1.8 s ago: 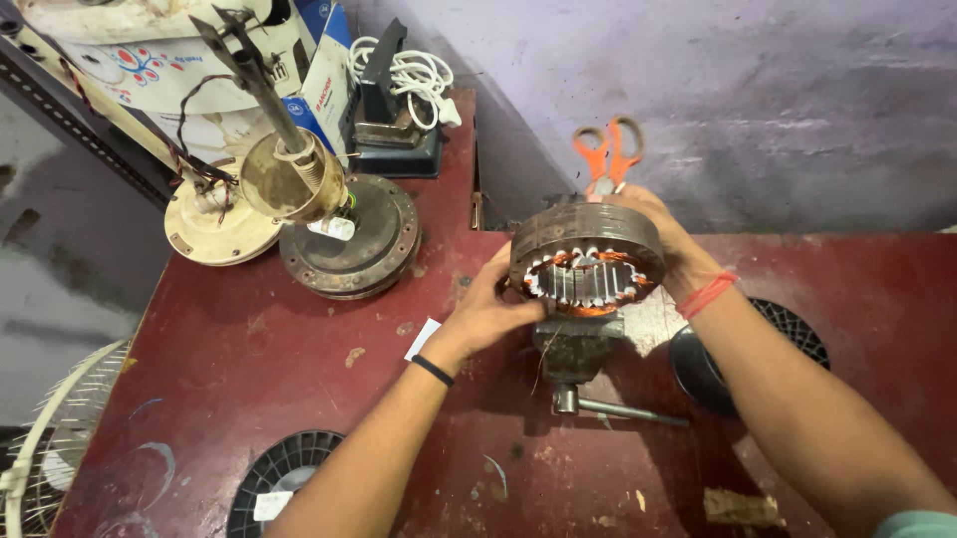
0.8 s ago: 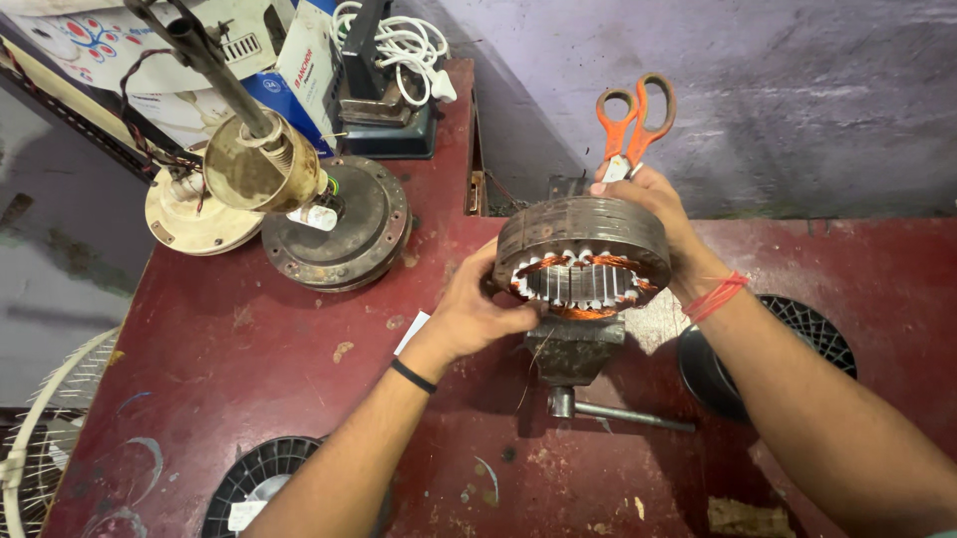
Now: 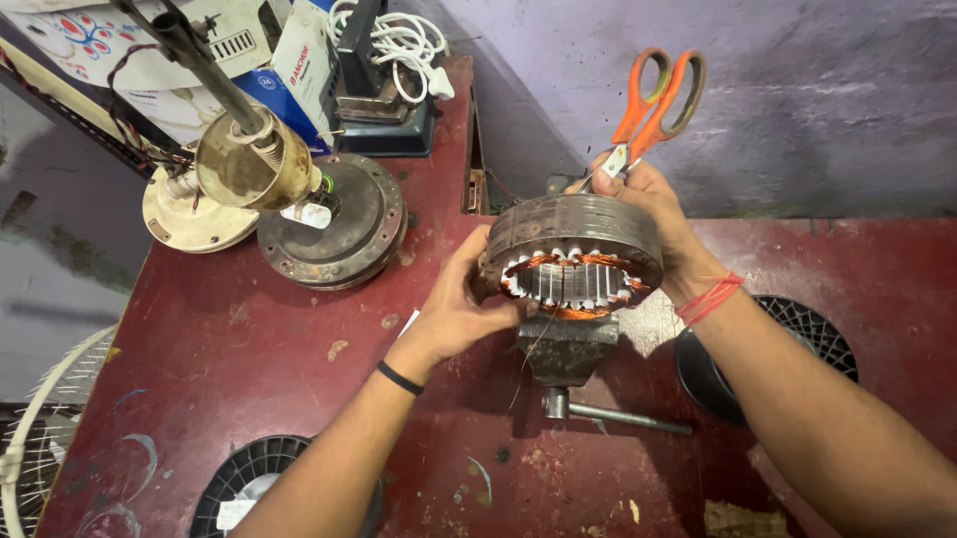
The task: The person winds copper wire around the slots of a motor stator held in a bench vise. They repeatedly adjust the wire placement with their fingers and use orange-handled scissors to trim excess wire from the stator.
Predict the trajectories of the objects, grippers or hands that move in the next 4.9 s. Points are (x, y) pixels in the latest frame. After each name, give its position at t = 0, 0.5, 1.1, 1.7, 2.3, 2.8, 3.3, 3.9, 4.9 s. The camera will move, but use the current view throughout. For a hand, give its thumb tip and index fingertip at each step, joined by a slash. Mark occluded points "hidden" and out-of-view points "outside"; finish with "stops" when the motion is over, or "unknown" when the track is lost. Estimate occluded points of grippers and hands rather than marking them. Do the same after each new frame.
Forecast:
orange-handled scissors: (624, 149) (621, 150) (625, 150) (621, 155) (617, 155) (617, 156) (615, 159) (934, 272) outside
left hand: (528, 311)/(527, 236) (526, 312)/(526, 230) (528, 310)/(529, 235) (525, 310)/(539, 251) (529, 313)/(540, 245) (529, 313)/(542, 246) (526, 314)/(539, 246) (529, 307)/(539, 242) (541, 328)/(542, 275)
right hand: (602, 171)/(596, 179) (599, 170)/(595, 183) (604, 173)/(597, 181) (603, 180)/(599, 180) (600, 181)/(596, 182) (599, 181)/(597, 180) (604, 185)/(599, 186) (829, 274)/(854, 255) (539, 433)/(553, 418)

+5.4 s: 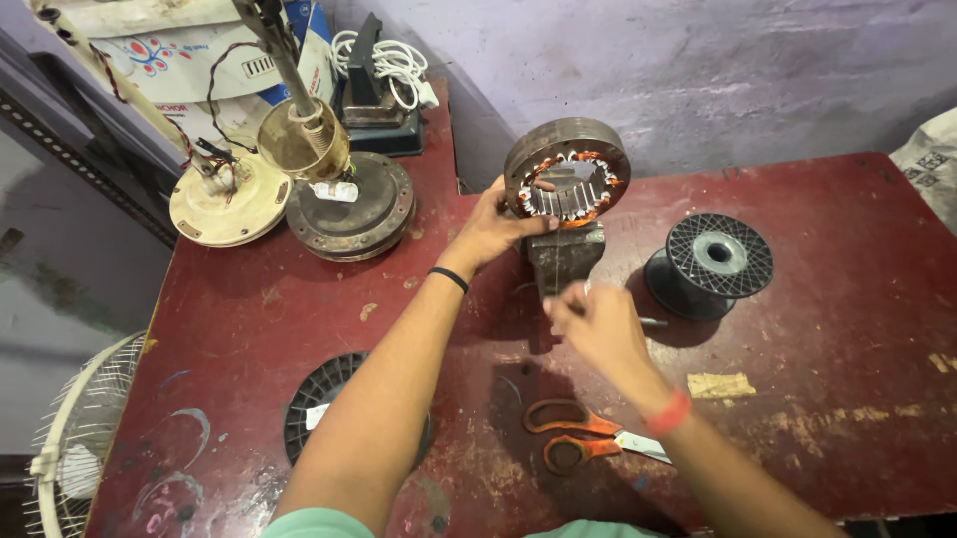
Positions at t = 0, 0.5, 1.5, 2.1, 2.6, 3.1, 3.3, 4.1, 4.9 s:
thin copper wire strand: (558, 276) (560, 329) (565, 342) (573, 245) (534, 203) (540, 203) (539, 204) (547, 202) (564, 215)
left hand: (555, 227)/(552, 193) (557, 225)/(546, 181) (562, 266)/(572, 250) (556, 247)/(552, 235) (518, 216)/(507, 219) (537, 223)/(510, 235) (531, 221)/(500, 221) (516, 219)/(522, 166) (524, 216)/(539, 186)
right hand: (550, 303)/(562, 316) (546, 459)/(560, 467) (573, 493)/(581, 481) (589, 252)/(588, 254) (556, 188)/(560, 183) (546, 180)/(552, 177) (545, 178)/(550, 175) (563, 208)/(552, 187) (569, 223)/(573, 210)

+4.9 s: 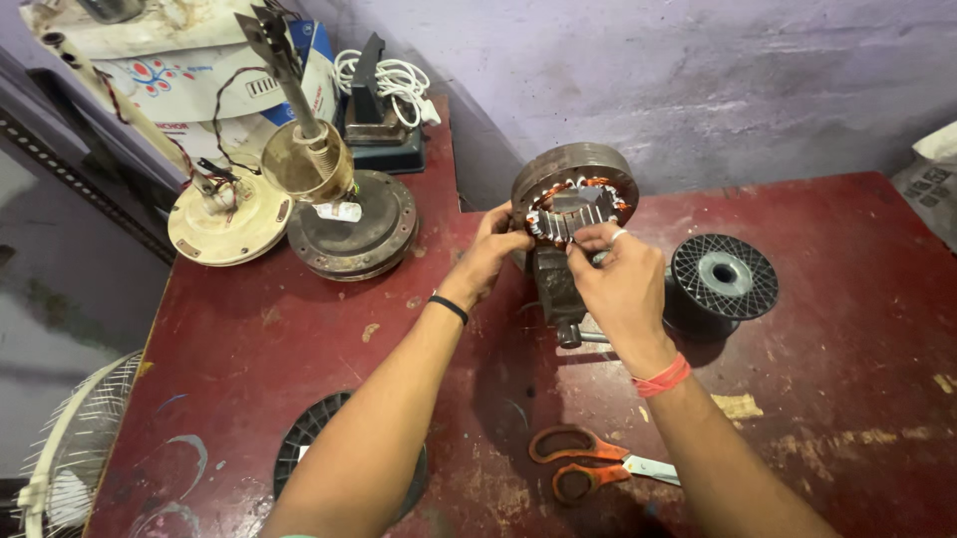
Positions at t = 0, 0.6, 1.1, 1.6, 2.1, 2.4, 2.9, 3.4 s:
orange-handled scissors: (624, 466) (624, 466) (624, 466) (624, 466) (624, 466) (624, 466) (624, 466) (691, 413)
thin copper wire strand: (568, 239) (559, 243) (563, 252) (558, 262) (555, 243) (555, 241) hidden hidden
left hand: (528, 240)/(542, 209) (544, 244)/(550, 207) stops
right hand: (574, 248)/(578, 235) (565, 246)/(570, 243) (570, 256)/(575, 245) (563, 273)/(568, 264) (562, 256)/(565, 240) (564, 256)/(568, 245) (662, 471)/(645, 425) (711, 461)/(705, 454)

